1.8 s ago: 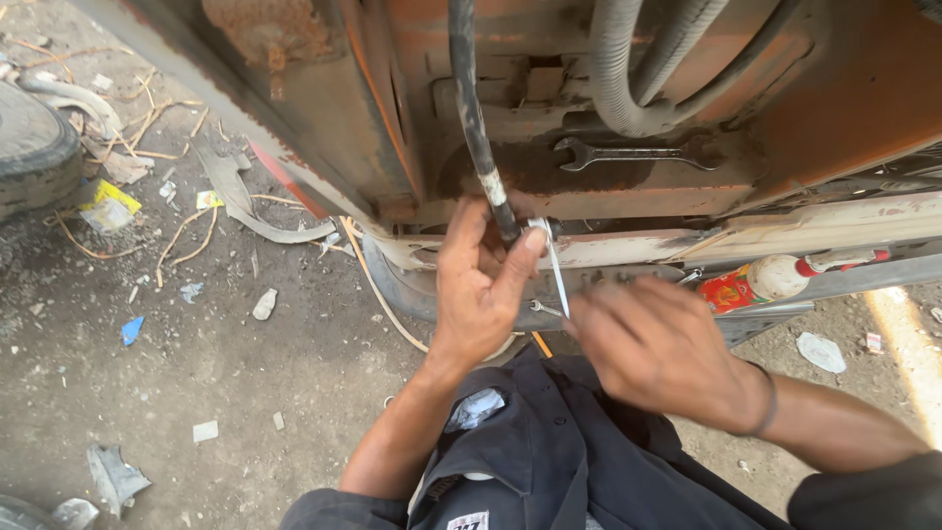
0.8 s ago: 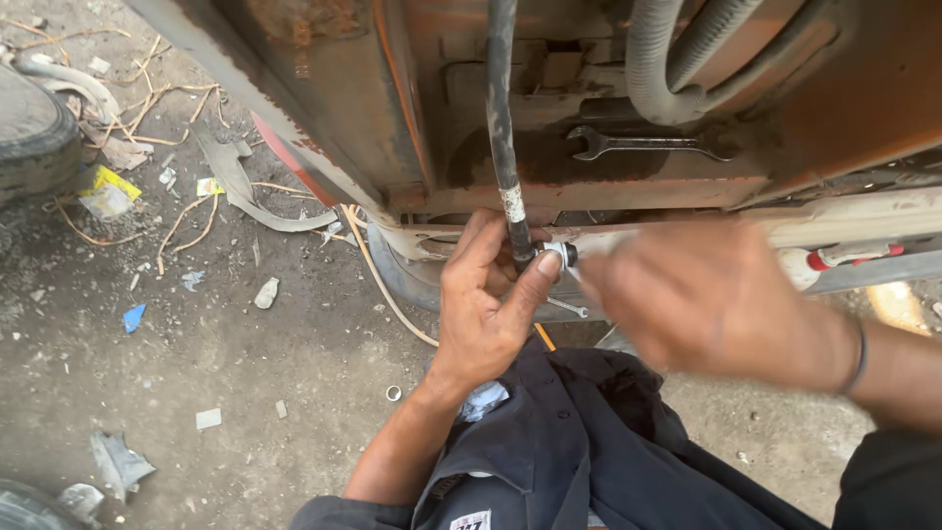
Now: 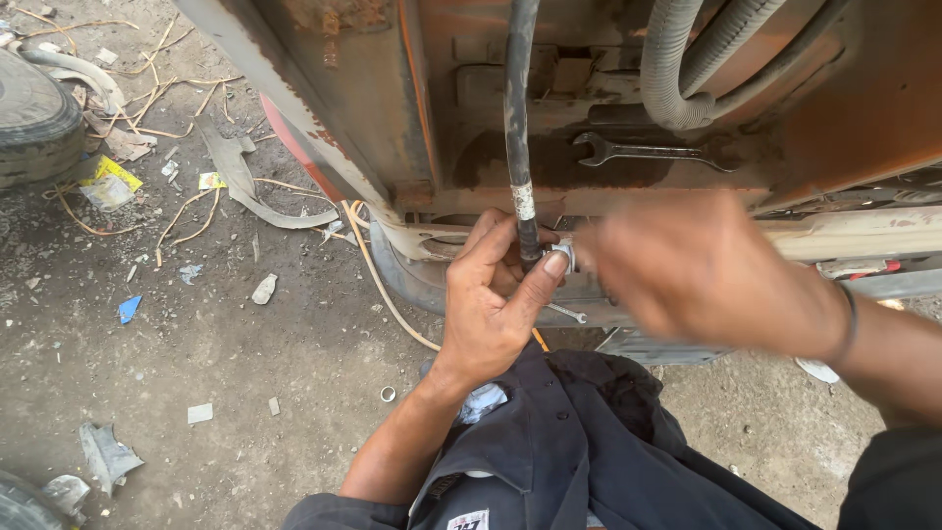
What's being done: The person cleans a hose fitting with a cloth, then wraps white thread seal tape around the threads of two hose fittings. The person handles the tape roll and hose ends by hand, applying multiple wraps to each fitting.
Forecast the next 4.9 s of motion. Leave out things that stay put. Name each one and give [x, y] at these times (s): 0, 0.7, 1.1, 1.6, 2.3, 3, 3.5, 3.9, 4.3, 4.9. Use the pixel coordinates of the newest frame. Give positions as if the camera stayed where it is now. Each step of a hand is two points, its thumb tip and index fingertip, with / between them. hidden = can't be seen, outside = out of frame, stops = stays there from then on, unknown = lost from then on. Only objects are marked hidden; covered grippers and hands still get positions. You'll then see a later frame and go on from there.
black rubber hose with threaded fitting: [517, 144] [510, 139] [515, 132] [502, 126] [497, 120] [492, 108] [499, 122] [527, 141] [533, 148] [526, 146]
left hand: [562, 262]/[560, 237] [553, 250]/[549, 234] [557, 253]/[554, 219] [558, 252]/[554, 213] [554, 244]/[546, 207] [546, 226]/[538, 184] [547, 226]/[540, 190] [570, 253]/[558, 218] [569, 268]/[566, 232] [564, 270]/[563, 231]
right hand: [600, 263]/[602, 248] [580, 335]/[602, 331] [569, 237]/[586, 244] [587, 296]/[602, 287] [573, 285]/[568, 282] [594, 305]/[559, 307] [574, 356]/[582, 339] [602, 244]/[607, 238] [580, 235]/[587, 234] [570, 216]/[578, 217]

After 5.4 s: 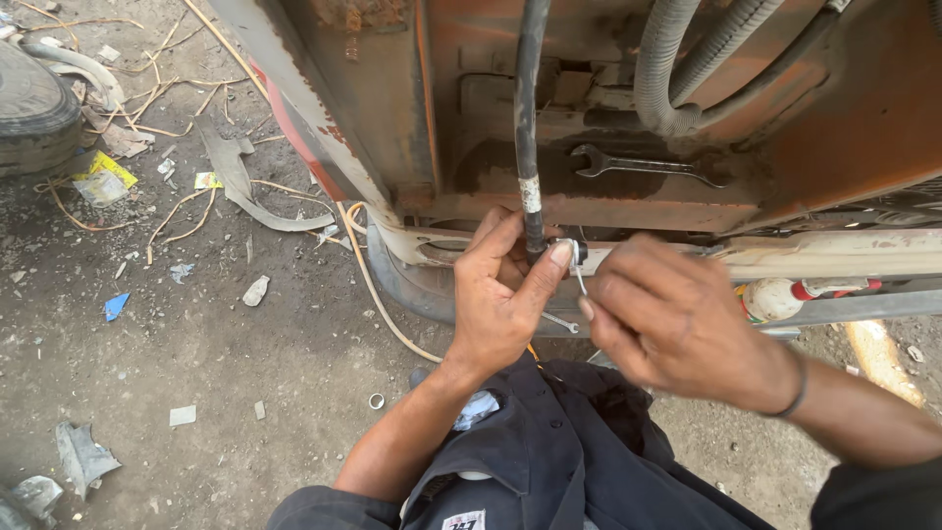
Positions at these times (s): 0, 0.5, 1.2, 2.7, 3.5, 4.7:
black rubber hose with threaded fitting: [525, 140] [525, 129] [497, 122] [506, 122] [502, 72] [482, 77]
left hand: [567, 248]/[565, 226] [559, 262]/[557, 224] [552, 227]/[542, 206] [571, 238]/[555, 216] [572, 206]/[562, 182] [549, 205]/[546, 186]
right hand: [587, 304]/[600, 298] [572, 244]/[559, 245] [570, 295]/[564, 309] [589, 256]/[587, 249] [586, 257]/[592, 244] [638, 153]/[670, 138]

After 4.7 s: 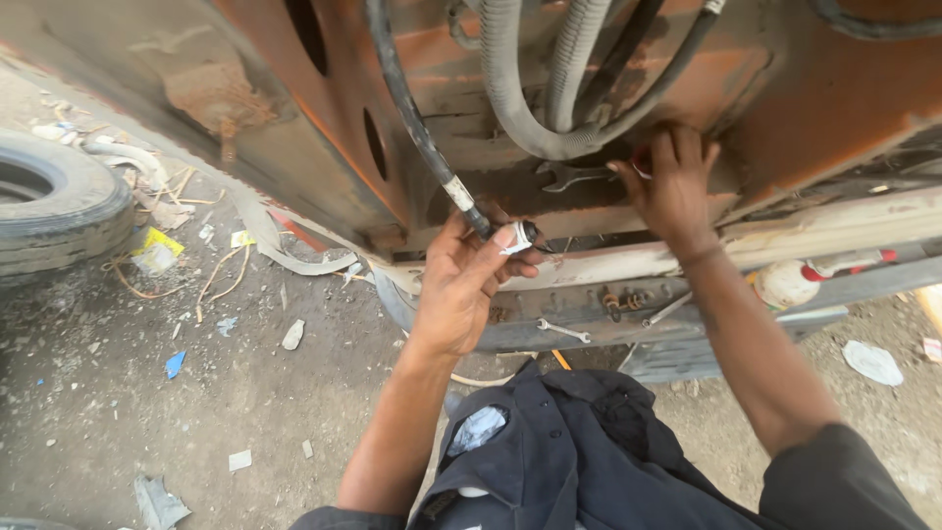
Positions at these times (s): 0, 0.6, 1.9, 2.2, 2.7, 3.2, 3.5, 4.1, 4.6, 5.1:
black rubber hose with threaded fitting: [421, 137] [421, 132] [464, 154] [462, 158] [465, 161] [476, 158] [481, 163] [467, 160] [453, 158] [443, 151]
left hand: [503, 240]/[502, 220] [504, 232]/[505, 214] [528, 247]/[523, 233] [519, 249]/[517, 230] [526, 246]/[521, 234] [525, 251]/[530, 234] [524, 253]/[531, 236] [519, 258]/[523, 240] stops
right hand: [610, 166]/[639, 147] [526, 260]/[525, 242] [545, 268]/[540, 272] [578, 225]/[572, 208] [540, 271]/[539, 268] [547, 254]/[552, 236] [545, 239]/[546, 247] [578, 236]/[572, 215] [537, 272]/[536, 240] [555, 251]/[539, 233]

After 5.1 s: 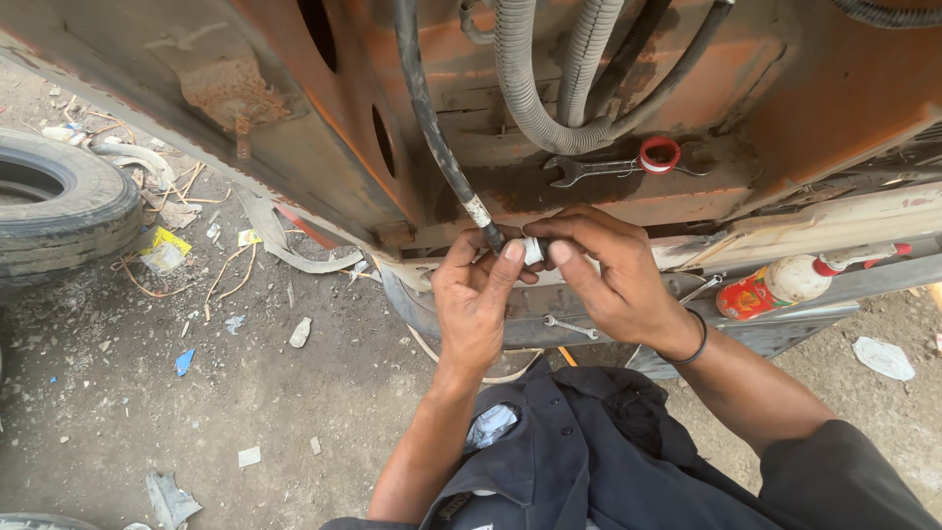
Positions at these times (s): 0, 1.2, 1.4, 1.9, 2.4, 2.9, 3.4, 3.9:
black rubber hose with threaded fitting: [439, 147] [416, 97] [401, 31] [480, 11] outside outside outside outside
left hand: [517, 251]/[518, 239] [508, 201]/[504, 198] [489, 121]/[475, 102] [517, 10]/[521, 9] outside outside outside outside
right hand: [553, 248]/[538, 230] [542, 216]/[553, 226] [579, 226]/[587, 237] [592, 261]/[601, 267] [567, 265]/[572, 266] [628, 100]/[652, 69] [552, 30]/outside [563, 17]/outside

